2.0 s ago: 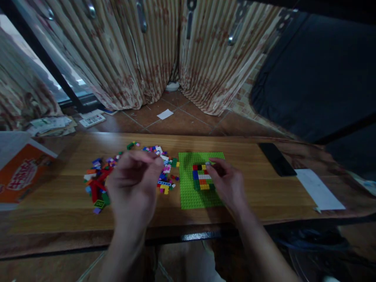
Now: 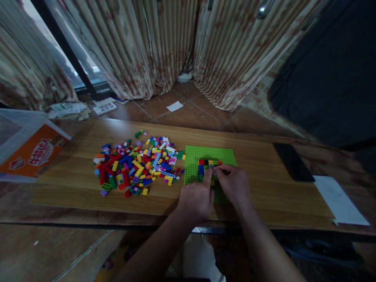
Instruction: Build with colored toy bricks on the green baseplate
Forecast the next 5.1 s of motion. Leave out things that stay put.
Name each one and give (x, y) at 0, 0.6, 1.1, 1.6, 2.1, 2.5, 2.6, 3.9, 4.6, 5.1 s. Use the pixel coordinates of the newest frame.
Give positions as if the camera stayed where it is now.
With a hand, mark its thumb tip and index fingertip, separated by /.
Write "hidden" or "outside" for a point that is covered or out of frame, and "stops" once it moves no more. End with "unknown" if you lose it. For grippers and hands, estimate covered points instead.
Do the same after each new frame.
long light blue brick: (169, 174) (169, 174) (169, 174) (169, 174) (171, 171) (192, 173) (198, 168) (215, 172) stops
left hand: (211, 191)/(208, 171) (206, 190)/(209, 170) (209, 188)/(207, 172) (160, 158)/(163, 162) (164, 162)/(169, 158) (193, 172)/(194, 172) (200, 172)/(197, 172) (203, 181)/(205, 173) (205, 185)/(206, 174) (191, 175)/(194, 167)
right hand: (216, 166)/(213, 171) (215, 167)/(212, 171) (227, 158)/(223, 163) (179, 179)/(176, 175) (175, 174)/(171, 173) (192, 165)/(193, 163) (199, 167)/(198, 164) (218, 168)/(215, 169) (217, 169)/(215, 170) (220, 164)/(220, 167)

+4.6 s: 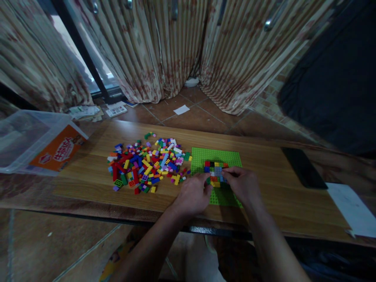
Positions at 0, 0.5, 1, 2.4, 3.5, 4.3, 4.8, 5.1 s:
long light blue brick: hidden hidden hidden (203, 178) (224, 174) stops
left hand: (210, 186)/(212, 176) (197, 176)/(200, 168) (171, 161)/(174, 159) (200, 177)/(203, 180) (205, 185)/(208, 177) stops
right hand: (222, 171)/(221, 172) (226, 167)/(226, 169) (218, 171)/(215, 172) (207, 179)/(201, 179) (226, 172)/(225, 178) (226, 172)/(225, 177) (226, 172)/(224, 177) (228, 169)/(228, 175)

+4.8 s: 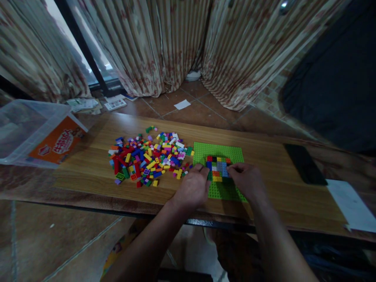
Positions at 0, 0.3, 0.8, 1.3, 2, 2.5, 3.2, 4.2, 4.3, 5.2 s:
dark blue brick: hidden hidden hidden hidden (175, 159) (185, 163) (184, 166) (236, 164) (233, 165) (227, 166)
left hand: (208, 182)/(210, 175) (208, 181)/(211, 174) (171, 150)/(176, 147) (161, 150)/(165, 148) (169, 161)/(174, 158) (182, 161)/(187, 162) (181, 162)/(186, 159) (207, 180)/(210, 173) stops
right hand: (228, 167)/(226, 172) (231, 164)/(230, 170) (210, 163)/(206, 166) (182, 179)/(178, 175) (182, 174)/(179, 172) (189, 168)/(189, 158) (184, 171)/(185, 171) (237, 169)/(239, 165) (234, 169)/(235, 166) (230, 165)/(229, 166)

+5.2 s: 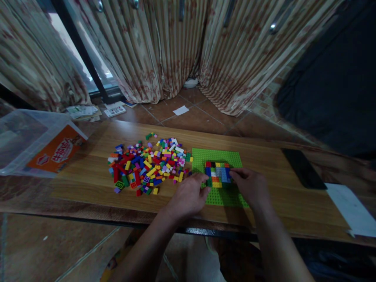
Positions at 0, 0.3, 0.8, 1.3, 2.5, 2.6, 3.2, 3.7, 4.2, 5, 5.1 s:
left hand: (208, 189)/(211, 182) (208, 189)/(211, 182) (208, 188)/(211, 182) (182, 164)/(186, 162) (184, 168)/(189, 165) (194, 174)/(200, 168) (219, 188)/(225, 177) (177, 157)/(178, 152) (165, 155)/(166, 150) (162, 154)/(163, 150) (166, 156)/(167, 153)
right hand: (231, 171)/(229, 172) (230, 171)/(230, 173) (232, 170)/(231, 173) (242, 159)/(237, 164) (218, 164)/(214, 163) (235, 162)/(233, 163) (240, 171)/(237, 170) (208, 170)/(202, 168) (194, 162)/(188, 155) (186, 162)/(184, 152) (185, 162)/(183, 151)

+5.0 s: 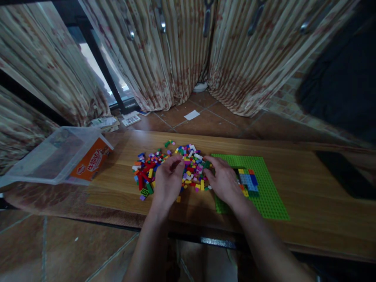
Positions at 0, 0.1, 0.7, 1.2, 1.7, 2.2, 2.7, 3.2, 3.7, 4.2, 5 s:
green baseplate with brick structure: (248, 185) (248, 185) (248, 185) (248, 185) (248, 185) (248, 185) (248, 185) (248, 185) (244, 184) (244, 181) (241, 181)
dark green brick: (207, 164) (207, 164) (262, 187) (261, 189) (259, 189) (257, 189) (256, 189) (256, 190) hidden hidden hidden
left hand: (184, 161)/(184, 158) (188, 164)/(188, 160) (211, 174)/(214, 172) (211, 174)/(214, 171) (212, 174)/(215, 171) (212, 174)/(216, 173) (213, 175)/(216, 175) (221, 182)/(225, 180) (219, 180)/(222, 177) (211, 178)/(215, 176) (190, 167)/(193, 166)
right hand: (206, 169)/(203, 158) (206, 169)/(203, 157) (266, 192)/(259, 170) (265, 196)/(255, 173) (267, 192)/(263, 176) (259, 187)/(258, 184) (257, 188)/(258, 186) (255, 187)/(256, 188) (238, 182)/(251, 167) (253, 179)/(252, 163) (245, 181)/(257, 168)

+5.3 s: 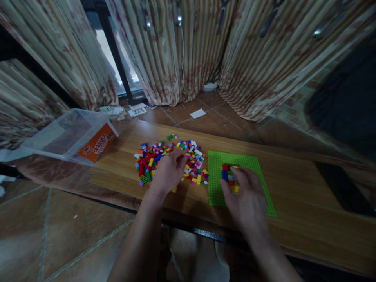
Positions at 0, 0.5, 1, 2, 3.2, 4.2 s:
small orange brick: hidden hidden hidden hidden (197, 169) (242, 186)
left hand: (185, 159)/(188, 157) (170, 156)/(174, 153) (137, 148)/(136, 142) (179, 161)/(183, 154) (199, 169)/(202, 164) (239, 203)/(242, 189)
right hand: (223, 180)/(229, 169) (201, 173)/(202, 162) (194, 165)/(194, 156) (196, 171)/(194, 175) (199, 171)/(193, 167) (245, 190)/(242, 186)

